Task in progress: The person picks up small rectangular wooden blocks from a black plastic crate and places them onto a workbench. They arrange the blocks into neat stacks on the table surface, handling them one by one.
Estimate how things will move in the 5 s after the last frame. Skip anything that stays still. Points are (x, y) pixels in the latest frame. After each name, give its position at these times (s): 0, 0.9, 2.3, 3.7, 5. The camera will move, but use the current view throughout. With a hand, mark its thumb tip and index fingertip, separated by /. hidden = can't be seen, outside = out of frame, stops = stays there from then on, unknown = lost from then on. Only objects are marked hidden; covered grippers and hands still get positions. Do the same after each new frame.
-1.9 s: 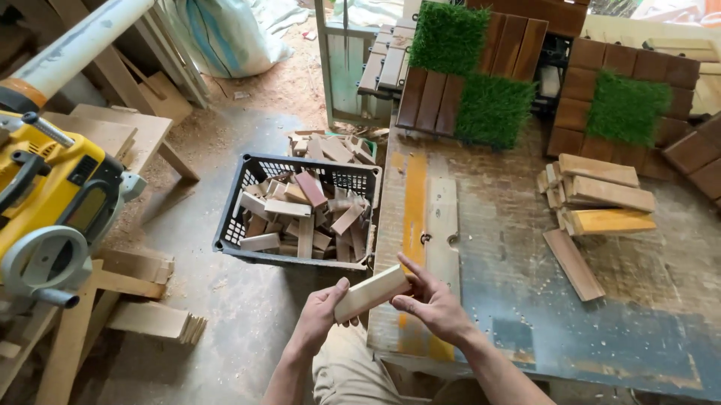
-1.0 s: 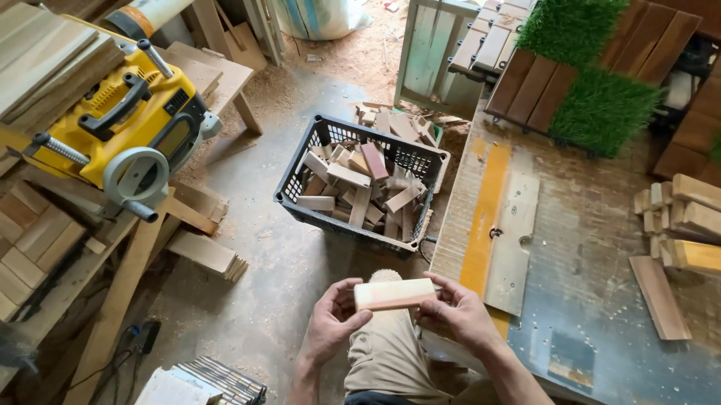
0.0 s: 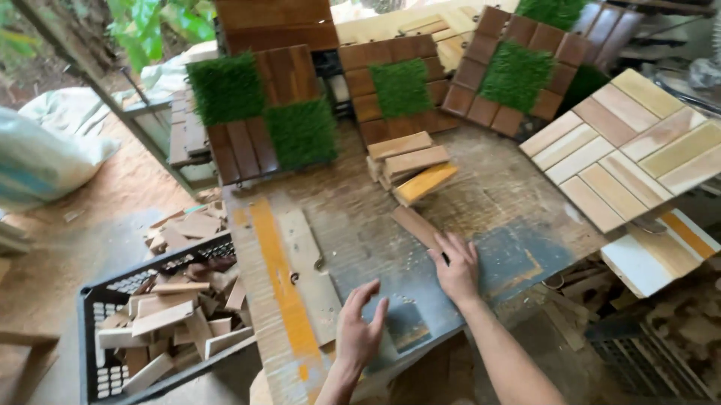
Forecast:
reddish-brown wooden block: (421, 230) (419, 259) (269, 333) (261, 287) (252, 243)
left hand: (383, 300)/(379, 283) (419, 296)/(394, 264) (277, 353)/(248, 331) (269, 297)/(246, 286) (263, 258)/(240, 247)
right hand: (431, 251)/(436, 234) (436, 269)/(435, 245) (290, 339)/(285, 312) (276, 295)/(281, 258) (272, 237)/(282, 209)

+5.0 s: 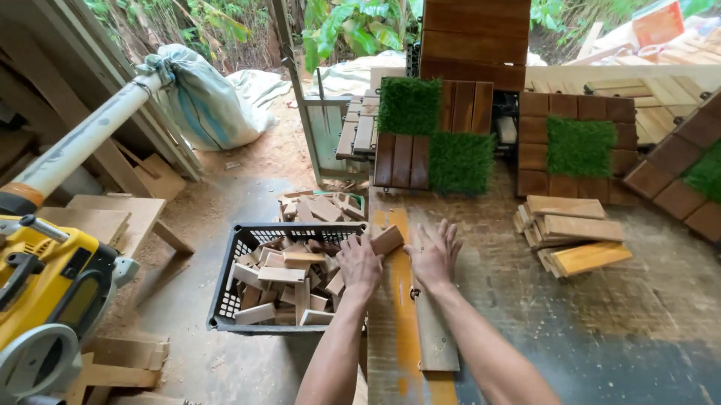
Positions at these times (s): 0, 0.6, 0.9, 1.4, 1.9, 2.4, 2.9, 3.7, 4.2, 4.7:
reddish-brown wooden block: (379, 244) (368, 344) (377, 364) (386, 331) (384, 307) (385, 292) (385, 271) (382, 263) (382, 331) (298, 259)
left hand: (381, 261)/(367, 244) (354, 342)/(338, 324) (364, 370)/(347, 341) (388, 339)/(379, 320) (387, 310)/(380, 292) (387, 296)/(379, 278) (385, 274)/(379, 260) (366, 255)/(372, 284) (365, 352)/(370, 335) (319, 305)/(322, 304)
right hand: (403, 247)/(420, 225) (390, 372)/(391, 339) (403, 379)/(399, 354) (399, 340)/(403, 323) (398, 313)/(400, 296) (397, 298)/(399, 280) (397, 275)/(396, 259) (418, 275)/(429, 247) (405, 322)/(402, 290) (492, 327)/(487, 305)

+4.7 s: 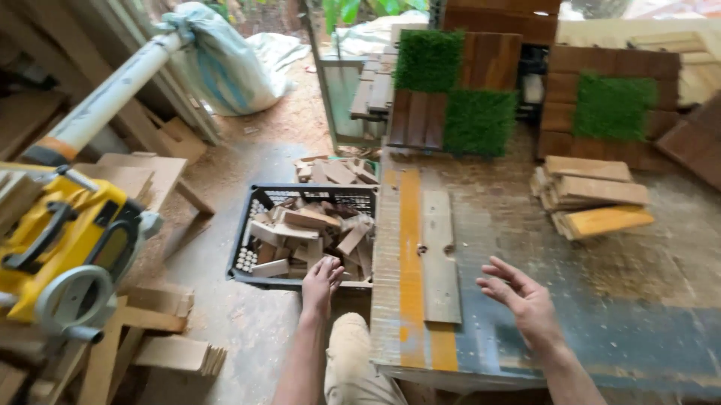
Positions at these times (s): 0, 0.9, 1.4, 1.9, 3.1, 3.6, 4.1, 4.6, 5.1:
stack of wooden blocks: (593, 197) (593, 194) (590, 195) (583, 197) (575, 240) (574, 239) (559, 242) (580, 238) (577, 246)
left hand: (328, 258)/(332, 258) (568, 222)/(554, 196) (547, 189)/(525, 170) (557, 177)/(553, 154) (538, 222)/(522, 198) (526, 197)/(520, 196) (530, 202)/(515, 197) (525, 216)/(518, 197) (520, 229)/(517, 210)
right hand: (493, 282)/(491, 262) (635, 204)/(648, 206) (696, 185)/(660, 183) (624, 181)/(620, 178) (656, 225)/(619, 206) (649, 198)/(607, 198) (591, 202)/(592, 196) (645, 202)/(605, 196) (642, 216)/(601, 209)

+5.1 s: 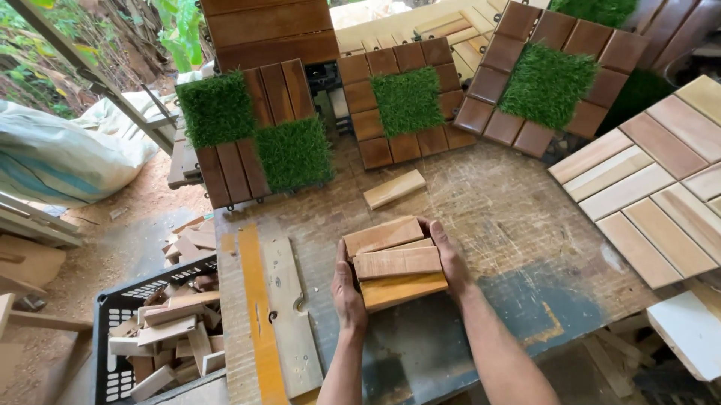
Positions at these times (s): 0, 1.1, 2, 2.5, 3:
stack of wooden blocks: (394, 263) (389, 261) (379, 271) stops
light tan wooden block: (394, 189) (478, 263) (479, 289) (384, 270) (394, 303)
left hand: (340, 265)/(341, 241) (403, 307)/(343, 278) (377, 297)/(339, 268) (365, 283)/(344, 255) (365, 312)/(355, 296)
right hand: (428, 219)/(406, 216) (468, 277)/(490, 261) (470, 304)/(487, 285) (393, 298)/(383, 279) (431, 303)/(435, 285)

